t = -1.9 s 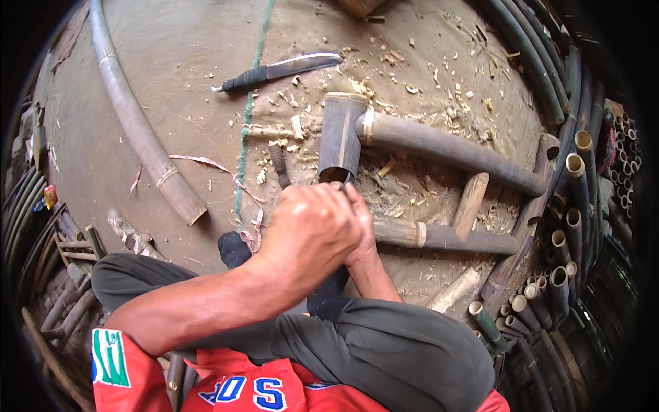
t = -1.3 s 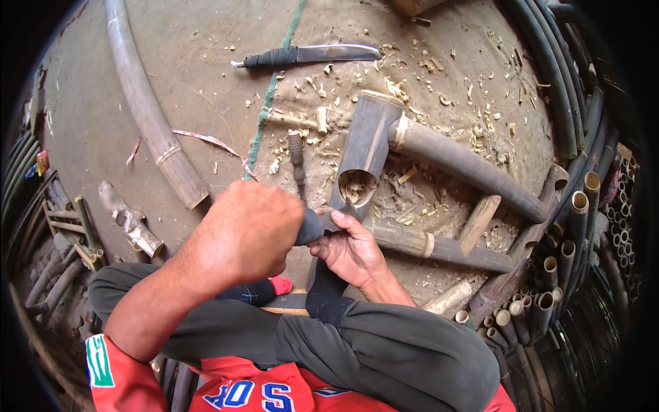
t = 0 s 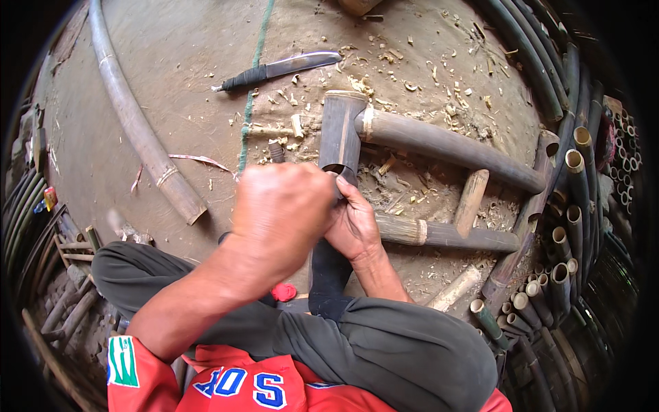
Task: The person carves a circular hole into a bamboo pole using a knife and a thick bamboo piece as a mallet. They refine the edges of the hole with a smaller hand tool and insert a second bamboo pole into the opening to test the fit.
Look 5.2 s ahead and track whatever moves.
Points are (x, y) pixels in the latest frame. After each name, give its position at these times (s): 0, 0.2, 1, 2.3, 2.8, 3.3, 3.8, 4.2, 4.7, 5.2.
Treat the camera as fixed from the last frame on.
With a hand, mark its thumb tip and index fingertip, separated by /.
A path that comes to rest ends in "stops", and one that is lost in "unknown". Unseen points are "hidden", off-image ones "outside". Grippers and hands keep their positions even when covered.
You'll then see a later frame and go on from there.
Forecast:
curved carving knife with black-wrapped wooden handle: (335, 187) (330, 197) (373, 216) (348, 232) (295, 201) (298, 241) (281, 201) (283, 202) (351, 246) (370, 182)
left hand: (301, 204)/(299, 195) (308, 222)/(303, 218) (401, 221)/(422, 163) (360, 246)/(393, 199) (257, 189)/(253, 186) (285, 262)/(280, 250) (266, 217)/(262, 204) (259, 217)/(255, 202) (331, 293)/(334, 272) (391, 200)/(432, 159)
right hand: (346, 177)/(327, 176) (338, 190)/(318, 188) (399, 219)/(398, 202) (348, 218)/(346, 211) (318, 198)/(293, 196) (322, 215)/(313, 227) (313, 180)/(297, 188) (315, 177)/(296, 184) (350, 231)/(337, 234) (393, 182)/(398, 167)

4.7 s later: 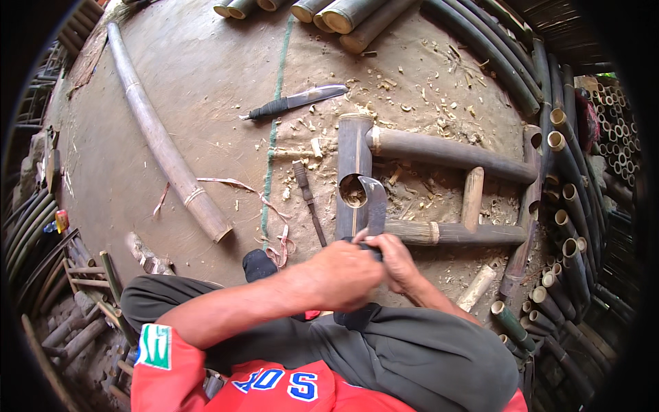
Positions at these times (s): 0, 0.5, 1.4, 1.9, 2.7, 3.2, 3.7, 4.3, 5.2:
curved carving knife with black-wrapped wooden handle: (373, 247) (383, 189) (388, 240) (379, 245) hidden hidden hidden hidden hidden
long gray-brown bamboo pole: (154, 134) (154, 134) (154, 134) (154, 134) (149, 118) (151, 155) (166, 175) hidden hidden
left hand: (360, 291)/(361, 269) (403, 201)/(431, 157) (390, 249)/(417, 214) (372, 250)/(407, 222) (224, 177)/(218, 182) (311, 199)/(324, 188) (284, 186)/(294, 174) unknown
right hand: (370, 236)/(358, 241) (402, 190)/(405, 176) (383, 255)/(382, 234) (367, 247)/(365, 232) (439, 263)/(447, 262) (408, 288)/(403, 263) (413, 268)/(437, 253) (375, 249)/(361, 183) (396, 186)/(388, 161)

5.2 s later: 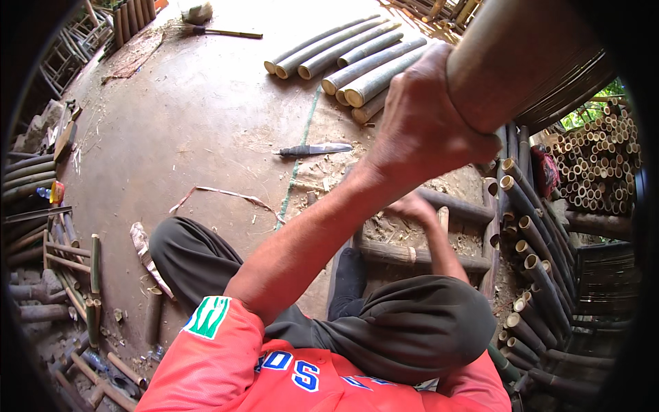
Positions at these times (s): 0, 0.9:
long gray-brown bamboo pole: (499, 67) (502, 143)
left hand: (497, 143)/(471, 74) (511, 183)/(505, 121)

